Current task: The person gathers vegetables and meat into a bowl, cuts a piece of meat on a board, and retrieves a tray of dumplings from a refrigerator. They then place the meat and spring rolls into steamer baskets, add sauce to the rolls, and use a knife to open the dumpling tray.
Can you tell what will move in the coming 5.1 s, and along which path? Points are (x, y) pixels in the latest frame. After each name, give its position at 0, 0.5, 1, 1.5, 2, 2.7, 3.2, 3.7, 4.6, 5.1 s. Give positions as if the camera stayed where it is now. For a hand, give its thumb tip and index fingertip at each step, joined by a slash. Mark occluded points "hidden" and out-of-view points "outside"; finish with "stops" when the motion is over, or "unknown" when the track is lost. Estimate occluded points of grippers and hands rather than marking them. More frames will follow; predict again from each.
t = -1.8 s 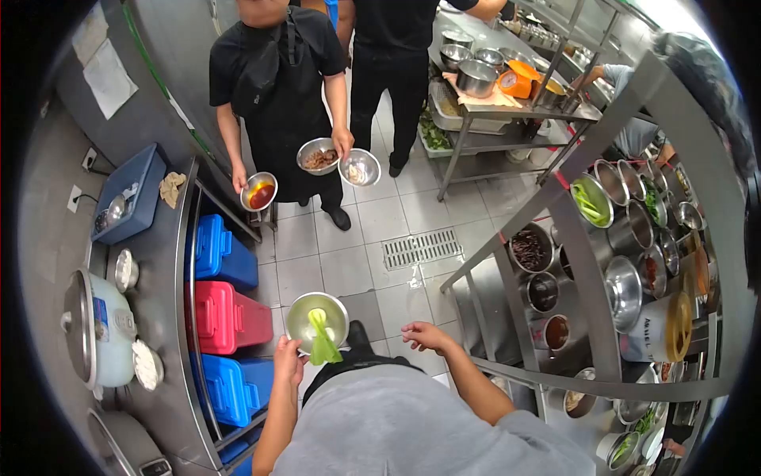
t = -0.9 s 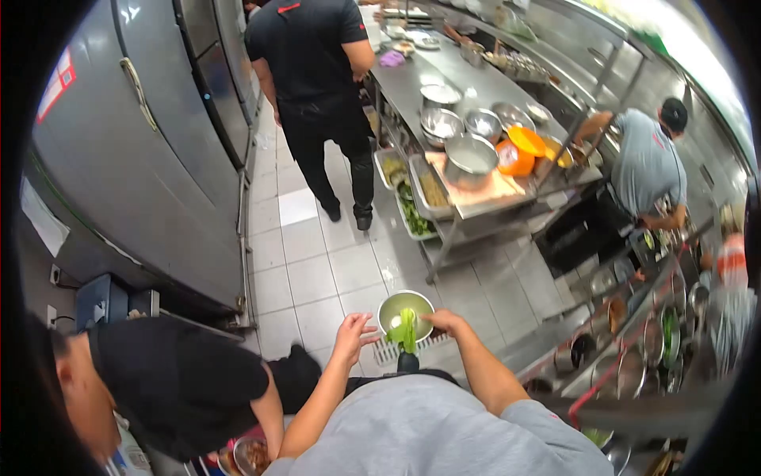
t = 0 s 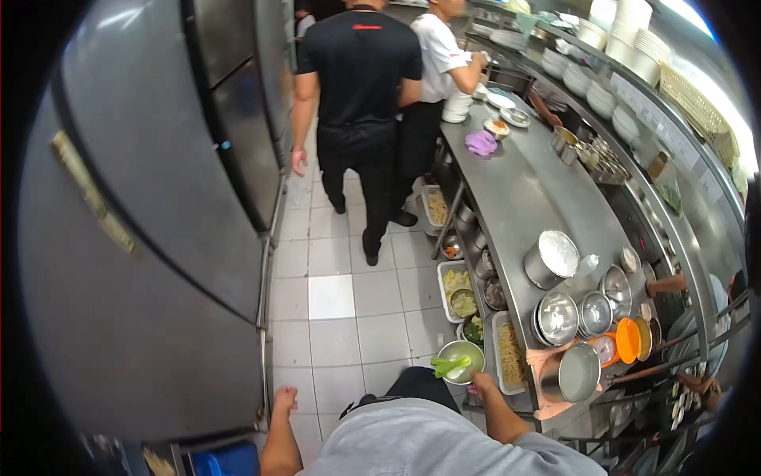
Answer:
small steel bowl with bok choy: (460, 362) (416, 253) (352, 174) (304, 151) (261, 155) (242, 198) (204, 177) (176, 172) (190, 182) (194, 186)
grey refrigerator door: (149, 155) (149, 155) (149, 155) (161, 116) (202, 190) (179, 186) stops
white wontons: hidden hidden hidden hidden hidden hidden (149, 158) (140, 160) (186, 178) (191, 181)
left hand: (295, 390)/(295, 391) (266, 232)/(265, 232) (190, 122)/(182, 120) (217, 77)/(206, 80) (304, 173)/(306, 190) (256, 197)/(254, 204) (213, 177)/(212, 183) (183, 172)/(183, 178) (202, 181)/(193, 189) (207, 184)/(197, 192)
right hand: (468, 371)/(467, 375) (426, 255)/(429, 263) (359, 171)/(361, 178) (310, 144)/(312, 150) (261, 145)/(264, 150) (219, 167)/(219, 179) (154, 158)/(151, 153) (140, 158)/(138, 160) (145, 172)/(138, 174) (145, 174)/(139, 175)

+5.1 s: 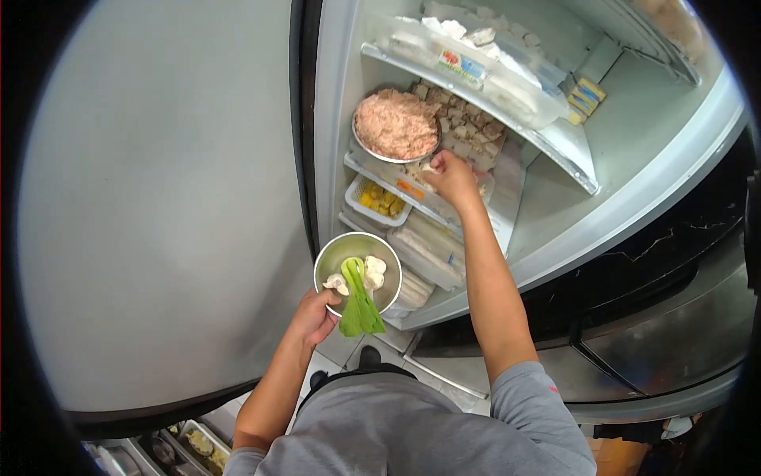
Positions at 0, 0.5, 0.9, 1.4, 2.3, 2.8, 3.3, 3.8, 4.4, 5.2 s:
small steel bowl with bok choy: (357, 275) (361, 270) (359, 279) (317, 317) (327, 317) (327, 308) (333, 298) (331, 301) (316, 311) (320, 297)
white tub of yellow food: (379, 200) (379, 200) (379, 200) (379, 200) (435, 229) stops
white wontons: (373, 273) (378, 270) (373, 278) (326, 313) (336, 314) (336, 305) (341, 295) (338, 296) (323, 305) (328, 290)
white wontons: (430, 170) (440, 162) (392, 252) (309, 304) (319, 302) (318, 294) (324, 285) (321, 287) (304, 298) (308, 282)
left hand: (336, 299)/(346, 278) (338, 295)/(348, 271) (339, 301)/(348, 282) (308, 337)/(308, 320) (314, 335)/(315, 319) (315, 328)/(314, 309) (321, 319)/(319, 298) (320, 321)/(318, 305) (308, 333)/(304, 316) (312, 318)/(308, 301)
right hand: (426, 177)/(434, 166) (432, 167)/(437, 164) (383, 253)/(388, 243) (370, 249)/(375, 239) (451, 243)/(461, 236) (372, 236)/(367, 215) (385, 232)/(376, 203) (344, 195)/(360, 190) (345, 188)/(354, 191) (352, 186)/(355, 193)

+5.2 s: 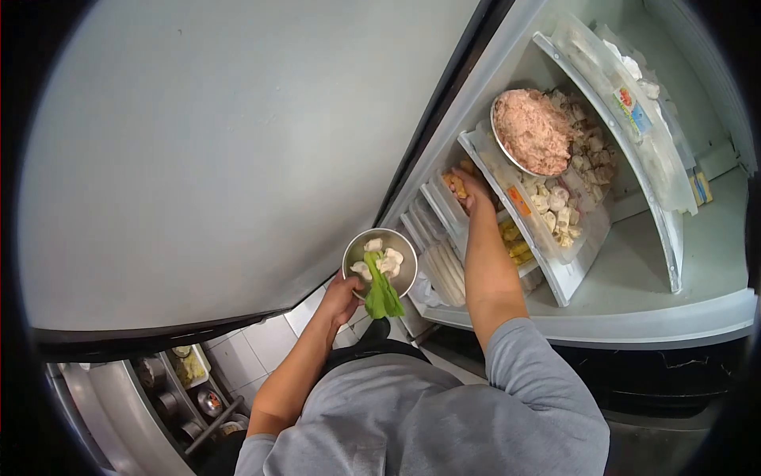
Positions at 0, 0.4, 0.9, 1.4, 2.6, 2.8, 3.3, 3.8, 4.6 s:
small steel bowl with bok choy: (379, 265) (390, 241) (401, 259) (395, 277) (338, 289) (336, 289) (355, 282) (334, 293) (327, 293)
white tub of yellow food: (515, 242) (515, 242) (515, 242) (515, 242) (468, 186) stops
white wontons: (390, 262) (400, 240) hidden hidden hidden hidden hidden hidden hidden
white wontons: (373, 245) (385, 224) hidden hidden hidden hidden hidden hidden hidden
golden fried spring roll: hidden (429, 205) (400, 242) (394, 269) (329, 283) (328, 281) (349, 271) (324, 283) (318, 285)
golden fried spring roll: hidden (446, 219) (421, 257) (412, 292) (357, 300) (357, 298) (376, 292) (355, 300) (349, 303)
golden fried spring roll: hidden (444, 188) (437, 239) (409, 261) (354, 273) (353, 272) (376, 264) (351, 271) (346, 275)
left hand: (362, 284)/(364, 265) (373, 260)/(373, 233) (384, 278)/(391, 260) (372, 294)/(381, 274) (315, 307)/(322, 286) (315, 305)/(322, 284) (329, 294)/(344, 280) (309, 310)/(322, 295) (301, 310)/(315, 296)
right hand: (451, 165)/(451, 173) (436, 196)/(436, 189) (429, 243)/(444, 231) (415, 264)/(422, 249) (478, 199)/(489, 201) (464, 224)/(482, 215) unknown

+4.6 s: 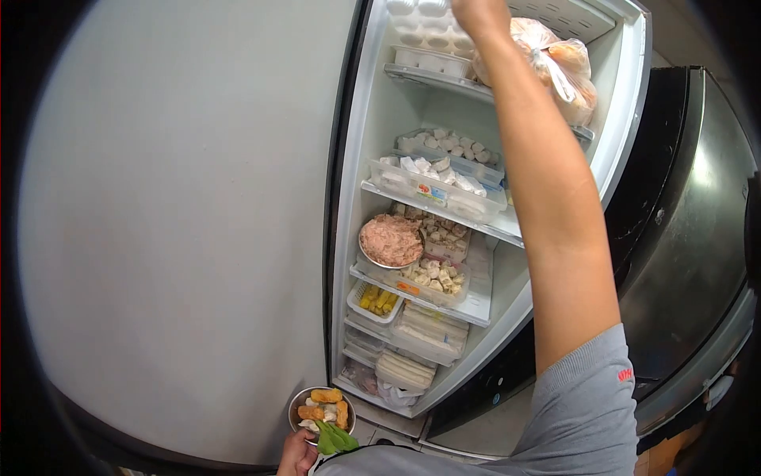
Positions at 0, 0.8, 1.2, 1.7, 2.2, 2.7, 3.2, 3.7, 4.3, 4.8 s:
small steel bowl with bok choy: (321, 415) (325, 414) (324, 416) (330, 414) (334, 415) (330, 421) (324, 419) (333, 402) (328, 408) hidden
wrapped white dumpling tray with paper label: (434, 63) (434, 63) (426, 49) (421, 29) (474, 10) (444, 23) (428, 31) (427, 28) (577, 58) (349, 404)
white dumpling tray: (428, 18) (417, 38) (428, 54) (428, 54) (428, 54) (428, 54) (428, 54) (428, 54) hidden hidden
golden fried spring roll: (312, 413) (315, 413) (313, 414) (321, 411) (322, 412) (319, 416) (313, 417) (323, 399) (315, 406) hidden
golden fried spring roll: (341, 414) (345, 412) (343, 413) (350, 412) (353, 414) (350, 420) (342, 418) (353, 401) (348, 410) hidden
golden fried spring roll: (327, 396) (329, 394) (326, 396) (335, 395) (339, 395) (335, 401) (327, 401) (338, 383) (334, 391) hidden
left hand: (310, 435)/(314, 423) (315, 436)/(317, 424) (315, 437)/(316, 422) (321, 433)/(323, 420) (321, 434)/(324, 424) (317, 440)/(321, 428) (315, 435)/(319, 430) (322, 421)/(327, 412) (318, 430)/(319, 417) (340, 417)/(343, 405)
right hand: outside (443, 51)/(439, 50) (441, 41)/(436, 34) (447, 43)/(444, 17) outside outside (459, 27)/(451, 9) (453, 42)/(445, 24) (556, 74)/(578, 55) (391, 431)/(379, 427)

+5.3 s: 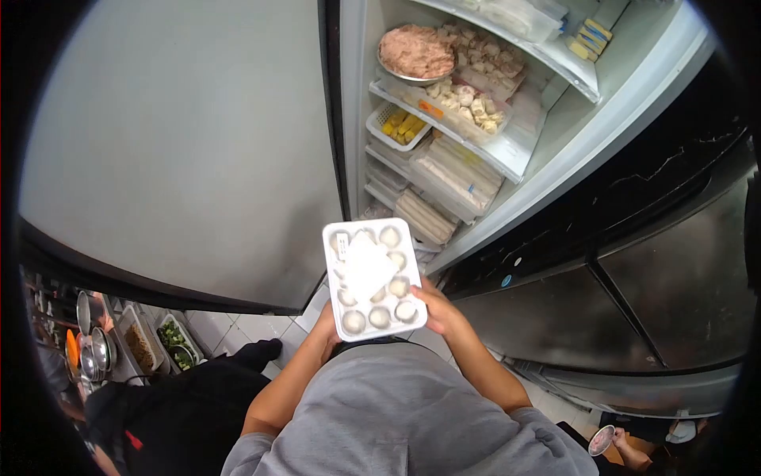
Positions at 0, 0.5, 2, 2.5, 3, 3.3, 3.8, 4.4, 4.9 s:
grey refrigerator door: (190, 149) (190, 149) (232, 141) (206, 104) (527, 286) hidden hidden hidden hidden
wrapped white dumpling tray with paper label: (373, 277) (414, 264) (329, 373) (327, 435) (331, 441) (332, 437) (326, 440) (357, 457) (258, 287)
left hand: (352, 287)/(364, 282) (392, 271)/(390, 256) (332, 404)/(329, 385) (347, 468)/(337, 452) (337, 469)/(328, 447) (336, 465)/(329, 445) (342, 470)/(330, 451) outside/(370, 469) (252, 320)/(255, 312)
right hand: (408, 291)/(410, 273) (438, 288)/(427, 263) (203, 285)/(191, 272) (316, 346)/(313, 341) (447, 326)/(434, 311) (451, 269)/(452, 256) (324, 340)/(323, 344) (319, 418)/(325, 417) (275, 262)/(277, 263)

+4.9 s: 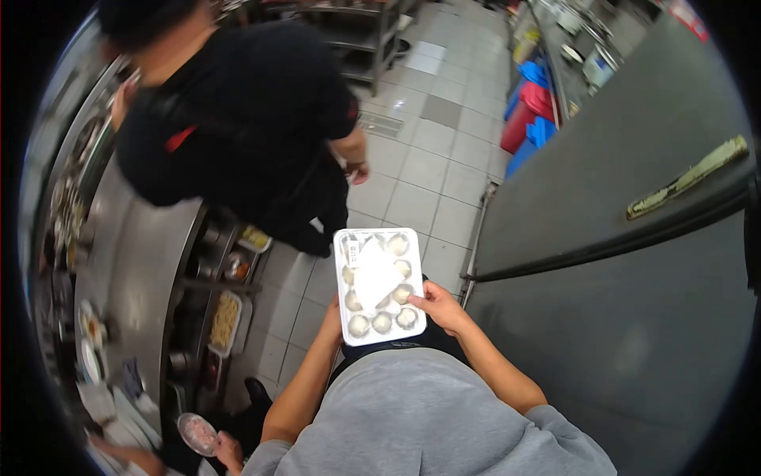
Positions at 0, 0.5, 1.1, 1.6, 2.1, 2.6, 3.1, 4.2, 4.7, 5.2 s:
small steel bowl with bok choy: hidden (471, 170) (462, 92) (466, 40) (454, 9) outside outside outside stops
wrapped white dumpling tray with paper label: (379, 286) (545, 116) (522, 109) (523, 81) (512, 40) (499, 8) outside outside outside outside
golden fried spring roll: hidden (466, 164) (456, 88) (461, 37) (450, 7) outside outside outside stops
golden fried spring roll: hidden hidden (473, 98) (474, 43) (460, 12) outside outside outside outside outside
golden fried spring roll: hidden hidden (464, 87) (464, 37) (452, 8) outside outside outside stops
left hand: (348, 291)/(356, 283) (464, 173)/(462, 165) (454, 92)/(449, 88) (462, 40)/(457, 39) (452, 8)/(448, 9) outside outside outside stops
right hand: (408, 299)/(409, 296) (559, 146)/(560, 143) (526, 119)/(530, 118) (526, 89)/(530, 91) (515, 46)/(519, 47) (514, 35)/(517, 40) outside outside outside outside

